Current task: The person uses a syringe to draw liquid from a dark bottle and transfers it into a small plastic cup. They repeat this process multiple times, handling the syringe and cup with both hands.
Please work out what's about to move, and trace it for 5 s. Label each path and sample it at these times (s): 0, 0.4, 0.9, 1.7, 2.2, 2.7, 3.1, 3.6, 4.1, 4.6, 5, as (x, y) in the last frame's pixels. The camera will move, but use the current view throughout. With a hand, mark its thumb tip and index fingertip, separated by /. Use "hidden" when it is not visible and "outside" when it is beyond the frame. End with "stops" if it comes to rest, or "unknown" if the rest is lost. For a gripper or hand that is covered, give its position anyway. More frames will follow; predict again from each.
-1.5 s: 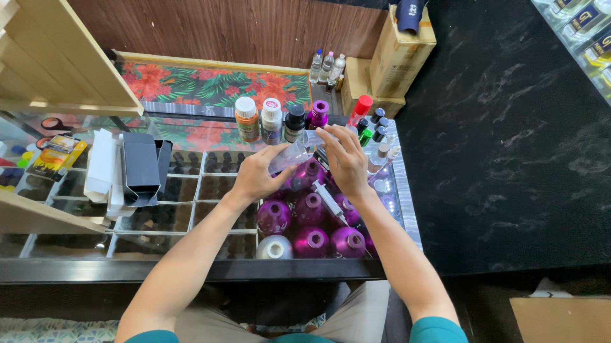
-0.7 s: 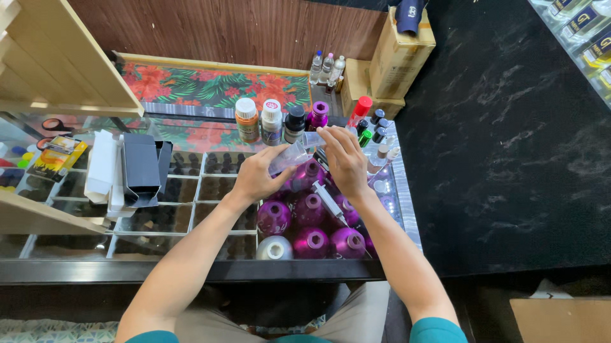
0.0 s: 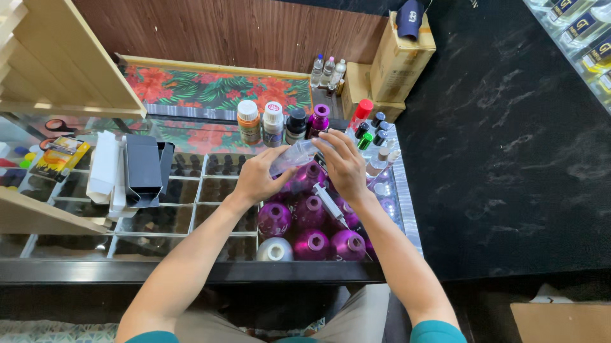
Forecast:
large clear measuring cup: (289, 158) (286, 153) (276, 144) (273, 144) (273, 144) (279, 148) (280, 148) (281, 148) (282, 152) (288, 152) (287, 150)
small clear measuring cup: (310, 147) (321, 139) (311, 150) (306, 152) (304, 144) (290, 128) stops
left hand: (297, 170)/(291, 148) (296, 166)/(285, 142) (289, 157)/(272, 135) (278, 168)/(266, 160) (279, 167)/(266, 160) (285, 169)/(274, 162) (288, 173)/(276, 165) (289, 173)/(276, 162) (288, 172)/(282, 160) (292, 170)/(280, 163) (296, 170)/(282, 162)
right hand: (323, 146)/(312, 140) (322, 147)/(325, 130) (303, 161)/(315, 137) (318, 162)/(320, 139) (299, 161)/(309, 157) (297, 155)/(303, 144) (322, 167)/(326, 155) (323, 170)/(324, 153) (329, 147)/(322, 139) (316, 172)/(319, 149) (313, 173)/(323, 148)

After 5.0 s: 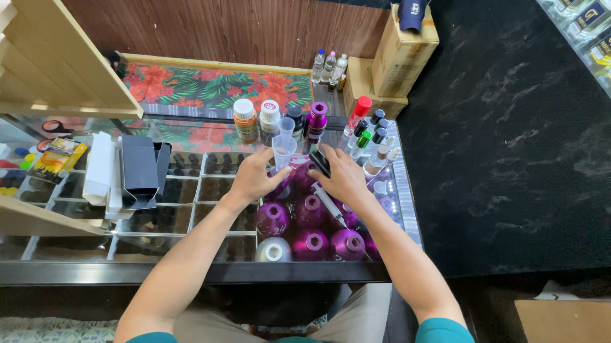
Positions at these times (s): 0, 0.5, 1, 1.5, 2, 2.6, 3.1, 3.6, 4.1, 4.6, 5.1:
large clear measuring cup: (284, 151) (303, 157) (308, 153) (307, 153) (308, 152) (309, 151) (311, 149) (311, 149) (312, 148) (302, 152) (292, 152)
left hand: (293, 170)/(279, 163) (300, 183)/(292, 157) (300, 181)/(295, 152) (301, 183)/(295, 157) (300, 181)/(293, 158) (299, 182)/(294, 159) (299, 183)/(293, 160) (299, 183)/(293, 161) (299, 183)/(294, 160) (298, 178)/(288, 168) (295, 175)/(285, 168)
right hand: (311, 173)/(321, 147) (294, 168)/(304, 143) (298, 164)/(309, 141) (299, 163)/(309, 140) (300, 163)/(308, 139) (302, 161)/(311, 137) (304, 159)/(312, 137) (302, 159)/(313, 136) (304, 157)/(312, 134) (305, 157)/(310, 133) (322, 168)/(328, 152)

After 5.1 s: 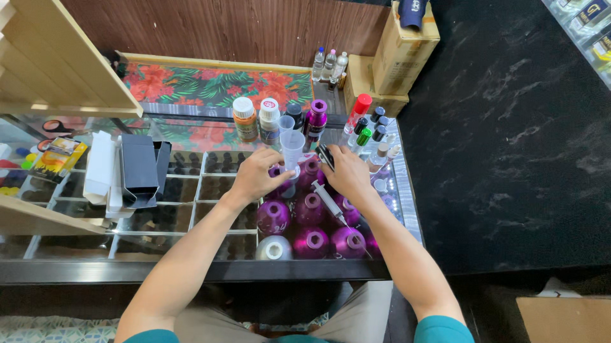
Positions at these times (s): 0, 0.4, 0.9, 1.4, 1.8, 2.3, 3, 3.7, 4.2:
large clear measuring cup: (291, 150) (275, 143) (261, 137) (254, 131) stops
small clear measuring cup: (286, 124) (286, 124) (285, 132) (280, 139) (276, 145) (286, 133) stops
dark bottle with pale label: (295, 119) (295, 119) (295, 119) (295, 119) (291, 119) (296, 131) (302, 166) stops
black bottle cap: (294, 109) (294, 109) (294, 109) (294, 109) (292, 109) (299, 125) (308, 152) (303, 158) (302, 157)
left hand: (295, 173)/(284, 166) (281, 165)/(272, 157) (268, 161)/(258, 154) (266, 156)/(252, 160) (278, 167)/(273, 161) (280, 170)/(277, 166) (299, 182)/(294, 156) stops
right hand: (322, 166)/(327, 149) (319, 163)/(328, 144) (291, 137)/(289, 131) (286, 142)/(286, 139) (292, 137)/(284, 126) (295, 136)/(299, 125) (297, 155)/(307, 142) (293, 165)/(301, 148) (293, 164)/(300, 147)

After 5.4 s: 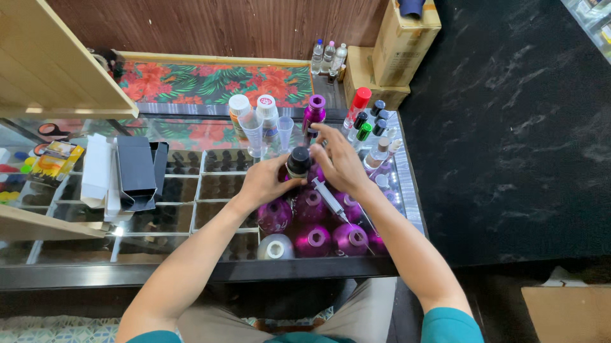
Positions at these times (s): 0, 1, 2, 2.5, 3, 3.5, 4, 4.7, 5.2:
black bottle cap: (300, 154) (299, 154) (300, 156) (302, 153) (301, 154) (325, 144) (310, 144) (307, 149) (305, 153)
right hand: (314, 146)/(312, 126) (292, 161)/(294, 143) (302, 166)/(291, 145) (302, 163)/(297, 139) (298, 165)/(298, 134) (323, 149)/(325, 124) (309, 152)/(308, 149) (297, 166)/(303, 157) (305, 157)/(320, 156)

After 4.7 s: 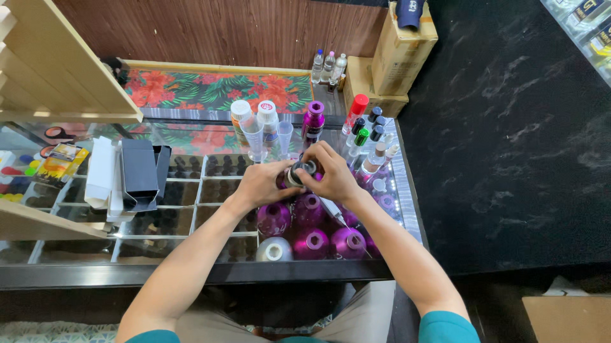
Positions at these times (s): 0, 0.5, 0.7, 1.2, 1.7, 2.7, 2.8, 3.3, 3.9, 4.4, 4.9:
left hand: (304, 191)/(297, 165) (306, 192)/(300, 166) (307, 193)/(302, 166) (307, 193)/(305, 165) (309, 195)/(306, 167) (306, 199)/(296, 180) (306, 200)/(296, 181) (306, 200)/(294, 182) (306, 197)/(295, 179) (306, 198)/(295, 179) (303, 194)/(295, 166)
right hand: (296, 169)/(303, 161) (305, 160)/(319, 160) (303, 160)/(318, 163) (301, 165)/(316, 169) (302, 165)/(318, 172) (292, 168)/(313, 175) (292, 168)/(314, 176) (293, 169)/(312, 178) (292, 162)/(310, 167) (294, 166)/(311, 171) (292, 168)/(300, 168)

